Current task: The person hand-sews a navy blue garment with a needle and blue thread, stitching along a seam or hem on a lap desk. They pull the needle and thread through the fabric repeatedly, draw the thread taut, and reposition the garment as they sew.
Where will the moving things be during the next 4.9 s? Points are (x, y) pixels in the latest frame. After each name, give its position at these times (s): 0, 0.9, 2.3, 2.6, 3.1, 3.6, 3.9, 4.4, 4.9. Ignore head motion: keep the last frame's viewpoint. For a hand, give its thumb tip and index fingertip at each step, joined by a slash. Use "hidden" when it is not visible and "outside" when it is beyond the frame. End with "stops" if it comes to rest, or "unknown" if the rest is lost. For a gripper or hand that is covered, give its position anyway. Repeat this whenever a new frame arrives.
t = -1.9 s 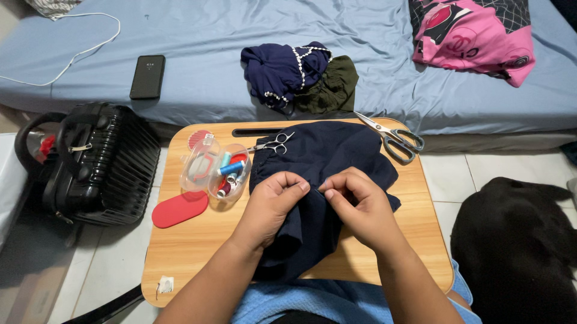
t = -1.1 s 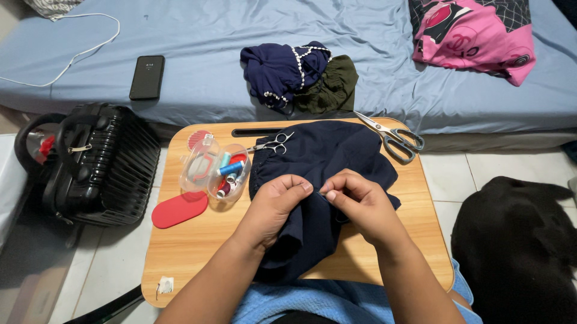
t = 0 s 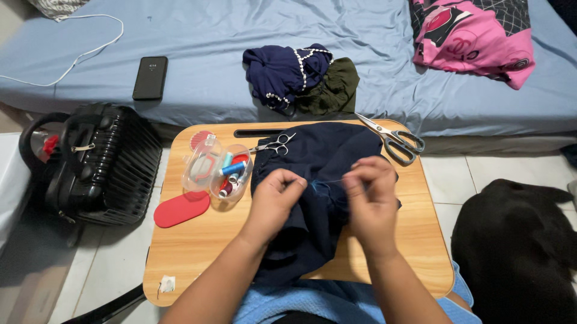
needle with blue thread: (325, 184) (308, 183) (316, 188) (314, 184) (315, 183) (313, 187) (314, 188) (311, 186) (310, 182)
left hand: (303, 181)/(302, 182) (292, 177)/(292, 178) (291, 174)/(290, 175) (285, 169)/(284, 171) stops
right hand: (348, 178)/(351, 174) (321, 187)/(320, 179) (345, 191)/(338, 189) (340, 199)/(341, 191) (341, 203)/(332, 196) (322, 207)/(327, 206) (332, 211)/(334, 211) (329, 208)/(335, 204) (332, 192)/(333, 182)

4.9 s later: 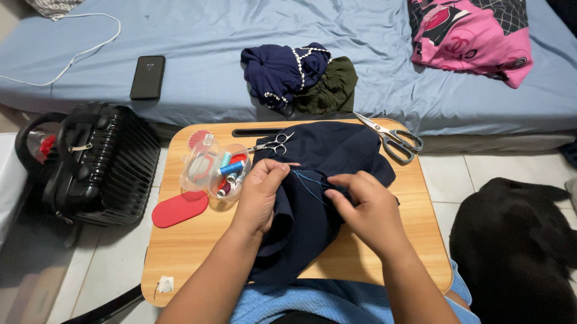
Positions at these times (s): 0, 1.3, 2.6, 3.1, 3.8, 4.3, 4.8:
needle with blue thread: (310, 182) (312, 182) (330, 183) (320, 187) stops
left hand: (285, 166)/(285, 168) (289, 171)/(288, 172) (295, 177)/(295, 178) (299, 180)/(303, 177) (307, 182)/(311, 178) (308, 190)/(313, 174) (307, 184)/(307, 173)
right hand: (332, 192)/(333, 182) (331, 185)/(331, 177) (372, 185)/(375, 166) (351, 183)/(351, 176) (342, 199)/(340, 194) (327, 191)/(325, 181) (329, 194)/(331, 188)

